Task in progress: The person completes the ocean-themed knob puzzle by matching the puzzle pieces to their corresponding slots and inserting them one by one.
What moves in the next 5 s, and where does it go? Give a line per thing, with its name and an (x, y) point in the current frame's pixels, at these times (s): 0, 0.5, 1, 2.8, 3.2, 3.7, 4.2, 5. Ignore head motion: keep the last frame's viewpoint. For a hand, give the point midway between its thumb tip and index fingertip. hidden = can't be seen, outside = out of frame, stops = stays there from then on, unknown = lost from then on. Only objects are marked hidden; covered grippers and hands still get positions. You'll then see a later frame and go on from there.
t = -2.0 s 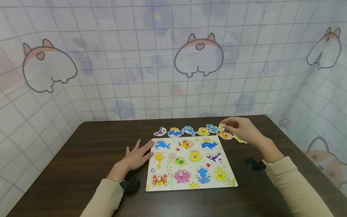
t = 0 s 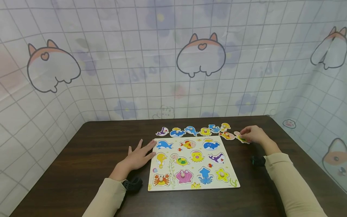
green turtle puzzle piece: (242, 138) (241, 138) (242, 134) (186, 152) (182, 157) (180, 159) stops
right hand: (237, 134) (237, 136) (238, 132) (182, 151) (179, 154) (178, 157) stops

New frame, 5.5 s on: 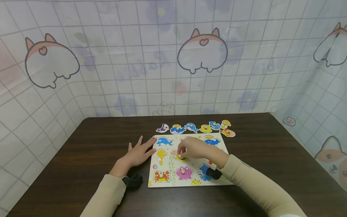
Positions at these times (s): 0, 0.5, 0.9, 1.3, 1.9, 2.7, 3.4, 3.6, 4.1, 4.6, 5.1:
orange fish puzzle piece: (228, 133) (228, 133) (228, 133) (228, 133) (228, 133) (227, 134) (227, 133) (227, 133) (228, 131) (221, 128) (208, 130)

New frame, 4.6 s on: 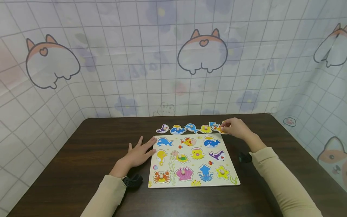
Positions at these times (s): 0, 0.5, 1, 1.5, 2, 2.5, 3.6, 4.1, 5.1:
orange fish puzzle piece: (221, 129) (208, 130) (197, 134) (189, 140) stops
right hand: (219, 128) (207, 128) (196, 132) (189, 137) (187, 140) (186, 140) (187, 137) (197, 127) (223, 121)

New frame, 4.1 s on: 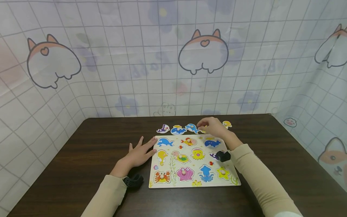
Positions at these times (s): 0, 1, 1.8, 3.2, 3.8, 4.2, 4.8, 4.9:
yellow seahorse puzzle piece: (227, 124) (226, 125) (225, 125) (217, 125) (204, 128) (194, 136) (181, 142) (179, 143)
right hand: (197, 127) (223, 121) (222, 124) (214, 123) (202, 128) (191, 134) (178, 140) (177, 140)

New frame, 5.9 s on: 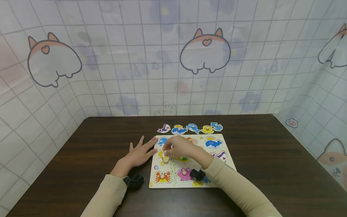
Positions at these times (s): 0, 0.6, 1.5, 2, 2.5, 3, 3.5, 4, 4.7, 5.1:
right hand: (164, 152) (161, 154) (160, 156) (160, 155) (161, 156) (165, 150) (180, 133) (203, 121) (214, 122) (215, 124)

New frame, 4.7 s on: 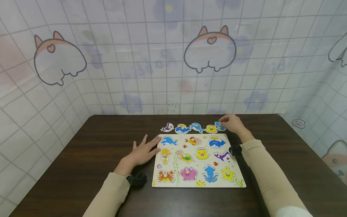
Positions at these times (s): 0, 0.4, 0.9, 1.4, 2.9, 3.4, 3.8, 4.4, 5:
blue squid puzzle piece: (220, 126) (220, 126) (220, 126) (222, 125) (216, 151) (213, 165) (213, 171) (212, 174) (211, 174)
right hand: (218, 122) (219, 124) (217, 124) (220, 123) (214, 148) (211, 161) (211, 166) (210, 169) (209, 170)

